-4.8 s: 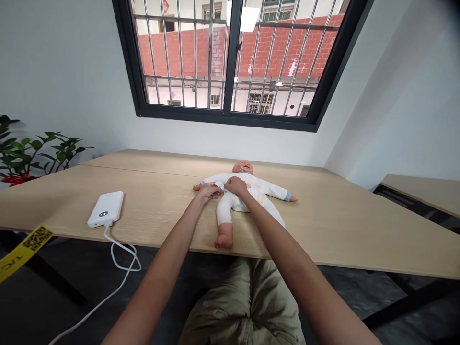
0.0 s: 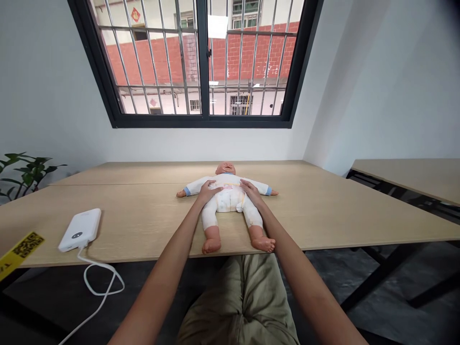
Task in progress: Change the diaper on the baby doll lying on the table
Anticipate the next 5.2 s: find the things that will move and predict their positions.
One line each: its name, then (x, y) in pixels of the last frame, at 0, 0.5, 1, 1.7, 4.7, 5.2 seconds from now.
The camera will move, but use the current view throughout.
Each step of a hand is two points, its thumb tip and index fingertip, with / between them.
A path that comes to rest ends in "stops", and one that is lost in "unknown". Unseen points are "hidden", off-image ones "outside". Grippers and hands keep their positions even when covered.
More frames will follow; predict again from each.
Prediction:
baby doll in white outfit: (228, 188) (228, 188) (228, 188) (228, 188) hidden (231, 179)

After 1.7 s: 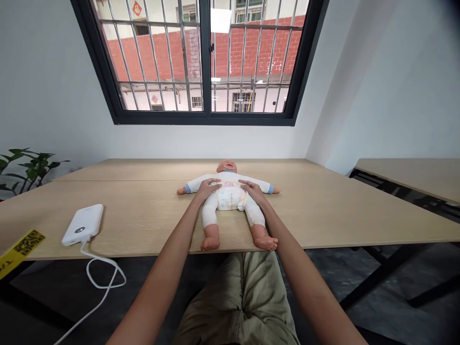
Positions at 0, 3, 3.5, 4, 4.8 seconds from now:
baby doll in white outfit: (229, 186) hidden (233, 176) (240, 230) (286, 299)
white patterned diaper: (231, 196) hidden (234, 189) (238, 259) (256, 333)

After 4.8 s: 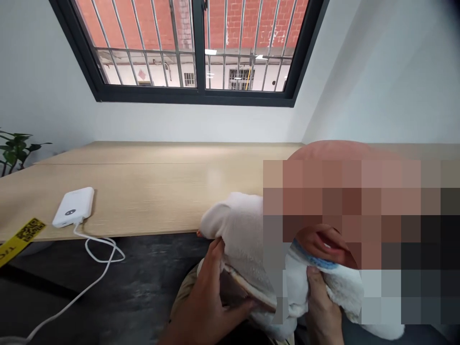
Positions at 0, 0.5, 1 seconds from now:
left hand: (246, 301)/(224, 240) (224, 290)/(223, 237) (256, 296)/(221, 235)

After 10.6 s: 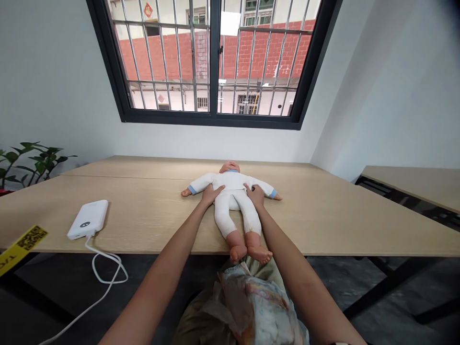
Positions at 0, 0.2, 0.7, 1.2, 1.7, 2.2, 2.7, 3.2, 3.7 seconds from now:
left hand: (228, 189)/(224, 183) (223, 188)/(219, 184) (215, 194)/(213, 188) (218, 194)/(214, 192) (211, 189)/(208, 191) (216, 196)/(213, 191) (219, 196)/(214, 191) (220, 195)/(215, 191) (213, 185)/(212, 182)
right hand: (245, 184)/(249, 191) (250, 183)/(252, 191) (247, 192)/(246, 190) (248, 191)/(248, 192) (251, 190)/(251, 193) (251, 194)/(249, 190) (247, 196)/(247, 191) (248, 195)/(248, 190) (256, 190)/(252, 184)

